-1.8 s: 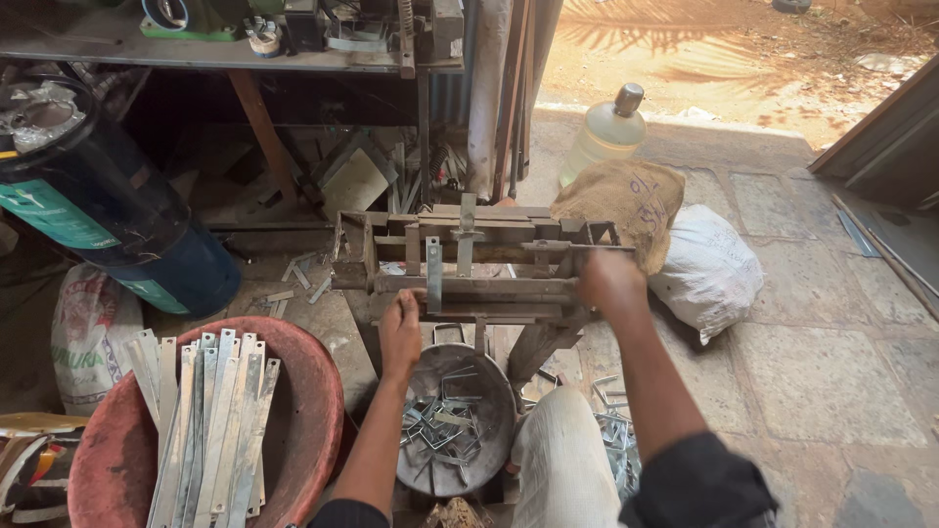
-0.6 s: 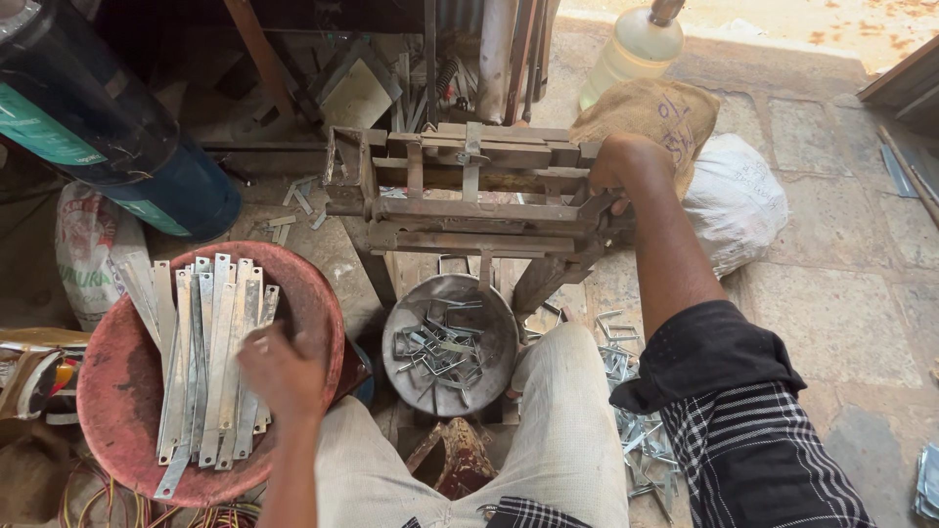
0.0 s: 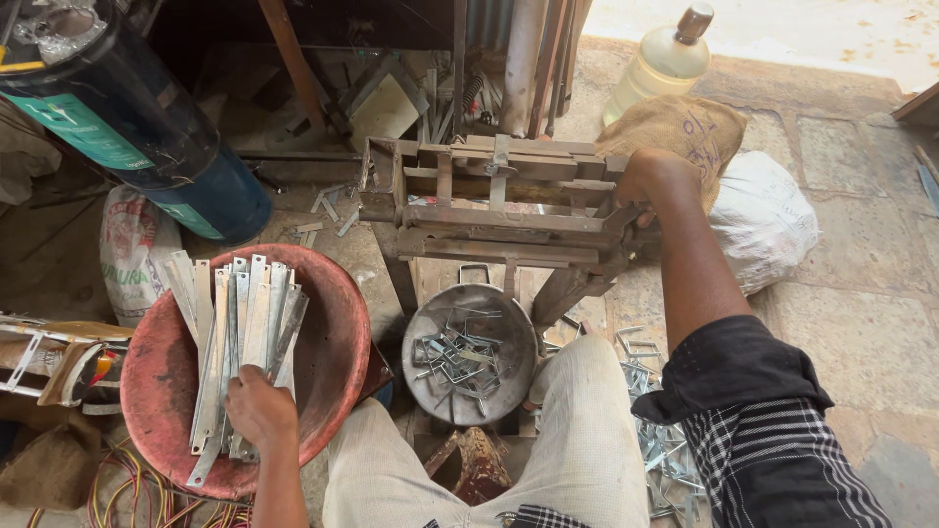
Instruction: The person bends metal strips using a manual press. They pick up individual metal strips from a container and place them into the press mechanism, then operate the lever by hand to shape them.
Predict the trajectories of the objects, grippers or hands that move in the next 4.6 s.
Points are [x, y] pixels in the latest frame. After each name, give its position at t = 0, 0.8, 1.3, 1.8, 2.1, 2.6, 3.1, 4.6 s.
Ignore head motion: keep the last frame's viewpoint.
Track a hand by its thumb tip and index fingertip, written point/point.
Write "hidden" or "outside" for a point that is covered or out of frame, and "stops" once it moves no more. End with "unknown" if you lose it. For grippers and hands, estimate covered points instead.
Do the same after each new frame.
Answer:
metal press lever: [622, 219] [621, 224] [622, 219] [620, 222] [613, 256] [629, 234] [623, 221] [622, 220]
galvanized metal strip: [285, 340] [446, 297] [461, 260] [461, 258] [463, 267] [463, 248] [424, 302] [464, 226]
left hand: [273, 388]/[259, 378] [442, 331]/[452, 336] [459, 266]/[472, 276] [460, 259]/[473, 266] [448, 258]/[457, 263] [456, 270]/[464, 235] [427, 307]/[424, 292] [463, 253]/[476, 267]
right hand: [623, 201]/[633, 210] [621, 204]/[634, 208] [623, 201]/[631, 205] [625, 206]/[632, 209] [615, 281]/[631, 264] [630, 234]/[633, 227] [627, 208]/[631, 219] [629, 205]/[636, 214]

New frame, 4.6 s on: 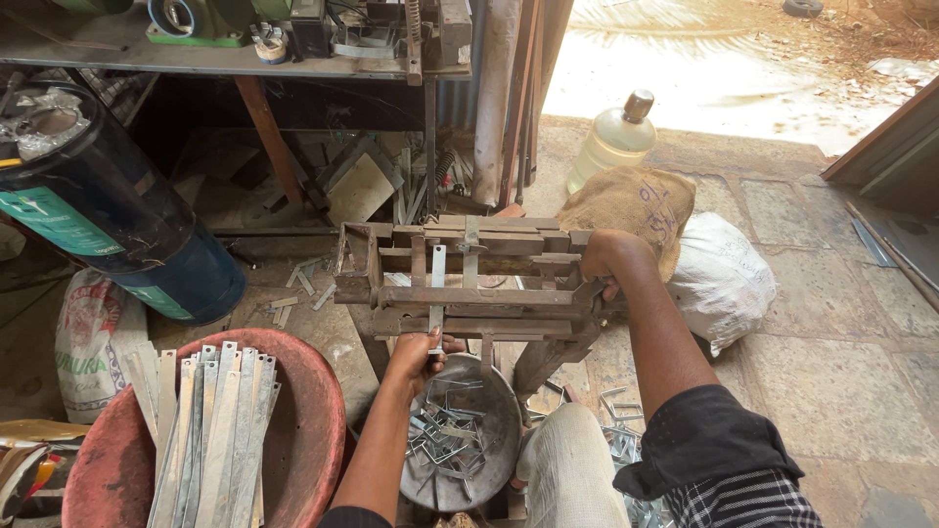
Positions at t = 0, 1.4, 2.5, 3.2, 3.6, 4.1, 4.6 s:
galvanized metal strip: hidden hidden hidden [271, 399] [422, 377] [438, 360] [442, 331]
left hand: [437, 328]/[451, 341] [412, 309]/[433, 309] [303, 434]/[281, 425] [277, 460]/[270, 447] [421, 421]/[437, 422] [437, 379]/[450, 380] [440, 344]/[454, 340]
right hand: [592, 276]/[599, 284] [591, 296]/[607, 294] [590, 274]/[604, 282] stops

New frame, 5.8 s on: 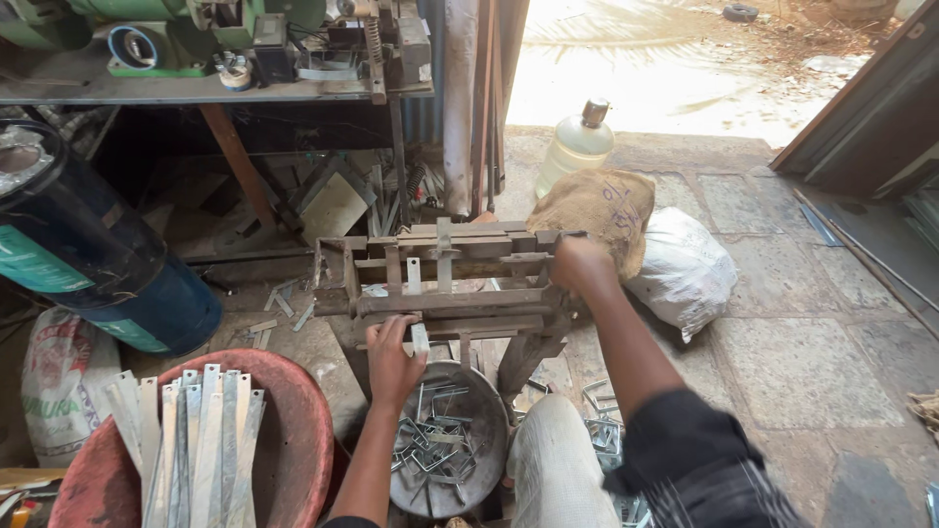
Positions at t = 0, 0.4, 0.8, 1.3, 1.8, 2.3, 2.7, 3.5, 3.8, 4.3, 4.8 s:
metal press lever: [558, 289] [554, 282] [558, 280] [556, 283] [557, 283] [556, 284] [555, 284] [570, 307] [558, 274] stops
galvanized metal strip: [417, 318] [405, 357] [416, 391] [416, 356] [414, 305] [415, 304] [415, 304] [417, 290] [420, 300] [449, 429] hidden
left hand: [423, 344]/[415, 321] [402, 384]/[395, 369] [421, 412]/[436, 414] [415, 368]/[432, 378] [418, 324]/[430, 346] [417, 321]/[430, 342] [417, 322]/[431, 342] [395, 317]/[399, 314] [424, 327]/[425, 332] [459, 442]/[457, 431] [316, 448]/[307, 434]
right hand: [562, 271]/[569, 273] [554, 265]/[566, 272] [553, 261]/[561, 263] [556, 269]/[565, 272] [557, 269]/[566, 274] [555, 269]/[566, 277] [556, 268]/[565, 273] [560, 305]/[573, 298] [556, 265]/[569, 273] stops

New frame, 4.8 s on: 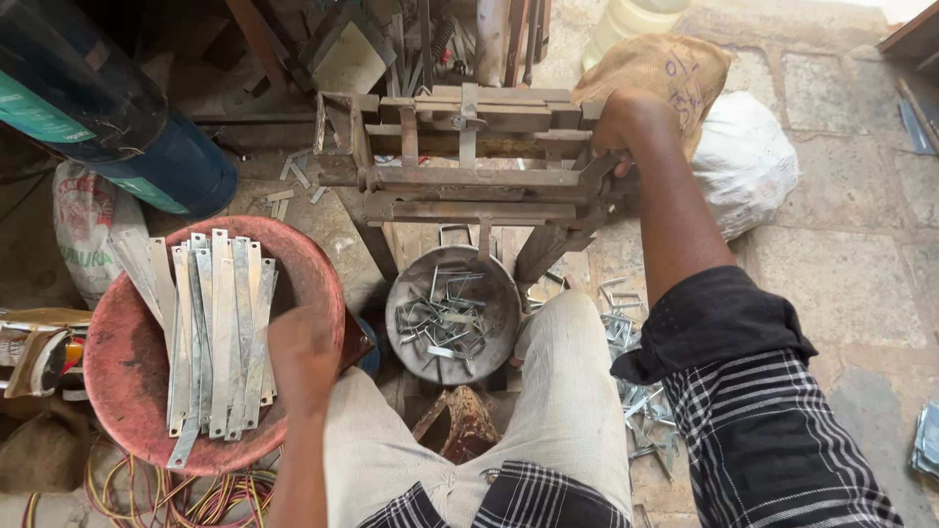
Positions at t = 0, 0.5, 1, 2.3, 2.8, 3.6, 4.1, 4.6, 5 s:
metal press lever: [599, 167] [600, 171] [600, 177] [611, 195] [603, 218] [601, 176] stops
galvanized metal strip: hidden [258, 318] [389, 286] [436, 225] [438, 228] [417, 289] [438, 215] [433, 183] [437, 183]
left hand: [326, 328]/[317, 314] [246, 374]/[230, 370] [385, 336]/[395, 337] [428, 237]/[442, 240] [407, 248]/[408, 219] [416, 299]/[430, 292] [434, 236]/[450, 248] [436, 211]/[450, 233] [437, 209]/[448, 233]
right hand: [601, 151]/[613, 160] [598, 153]/[610, 162] [602, 157]/[615, 165] [594, 204]/[616, 205] [593, 225]/[609, 225] [602, 157]/[616, 164] stops

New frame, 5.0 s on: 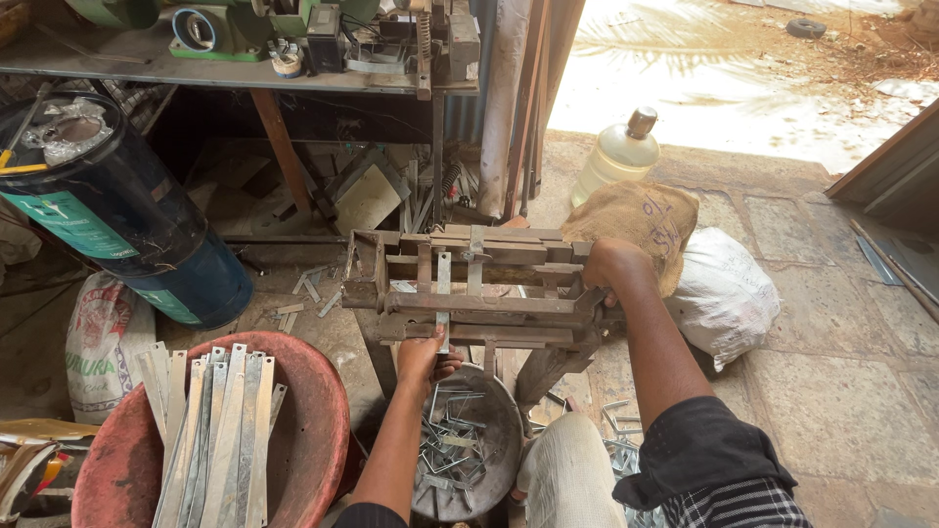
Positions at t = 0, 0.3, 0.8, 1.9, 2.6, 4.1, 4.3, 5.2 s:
metal press lever: [588, 299] [594, 302] [587, 347] [594, 293] [590, 296] stops
galvanized metal strip: [443, 302] [444, 302] [445, 322] [480, 451] hidden hidden hidden hidden
galvanized metal strip: hidden hidden hidden hidden hidden [428, 383] [433, 375] [441, 331]
left hand: [442, 325]/[452, 347] [441, 324]/[452, 347] [415, 339]/[434, 360] [471, 460]/[463, 459] [309, 442]/[288, 432] [421, 433]/[420, 424] [430, 414]/[430, 407] [443, 357]/[445, 360]
right hand: [592, 283]/[600, 285] [595, 288]/[603, 289] [581, 368]/[593, 368] [593, 277]/[606, 284] [590, 281]/[602, 287] [593, 286]/[604, 287] stops

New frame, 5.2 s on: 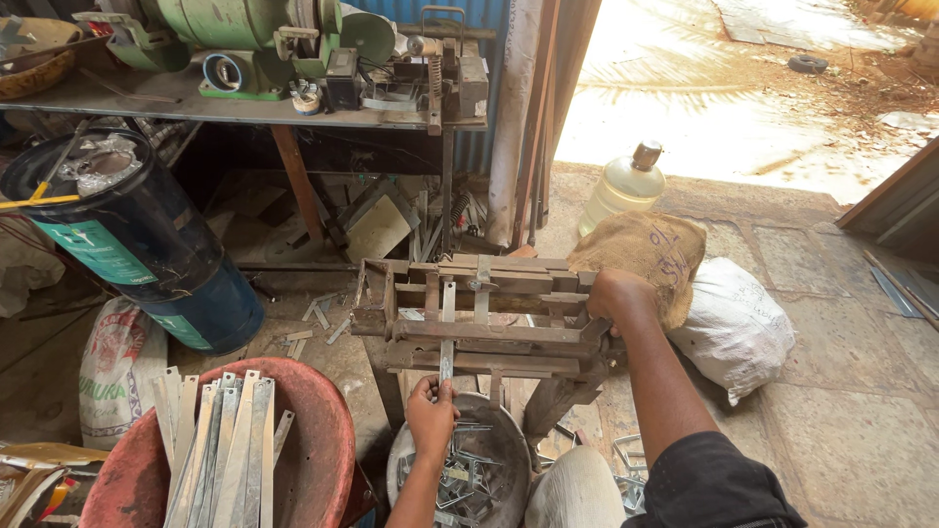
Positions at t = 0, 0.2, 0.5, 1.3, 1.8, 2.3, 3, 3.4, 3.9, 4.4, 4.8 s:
metal press lever: [596, 329] [593, 331] [605, 353] [594, 332] [593, 328] [596, 329] [597, 330] [596, 332] [595, 374] [596, 334] [593, 325]
galvanized metal strip: [446, 355] [445, 356] [446, 366] [447, 338] [412, 423] [445, 405] [453, 335] [452, 334] [454, 352] [453, 324] [444, 398]
left hand: [448, 380]/[450, 385] [448, 380]/[450, 384] [445, 381]/[446, 384] [453, 369]/[447, 344] [420, 422]/[417, 416] [444, 416]/[457, 430] [453, 356]/[461, 378] [451, 353]/[458, 374] [417, 360]/[431, 376] [448, 344]/[454, 352] [443, 434]/[443, 439]
right hand: [599, 311]/[607, 314] [600, 311]/[607, 315] [598, 356]/[610, 357] [599, 313]/[608, 320] [592, 311]/[607, 312] [597, 311]/[608, 313] [597, 312]/[610, 314] [605, 313]/[611, 315] [587, 403]/[605, 386] [605, 323]/[610, 331] [595, 310]/[603, 318]

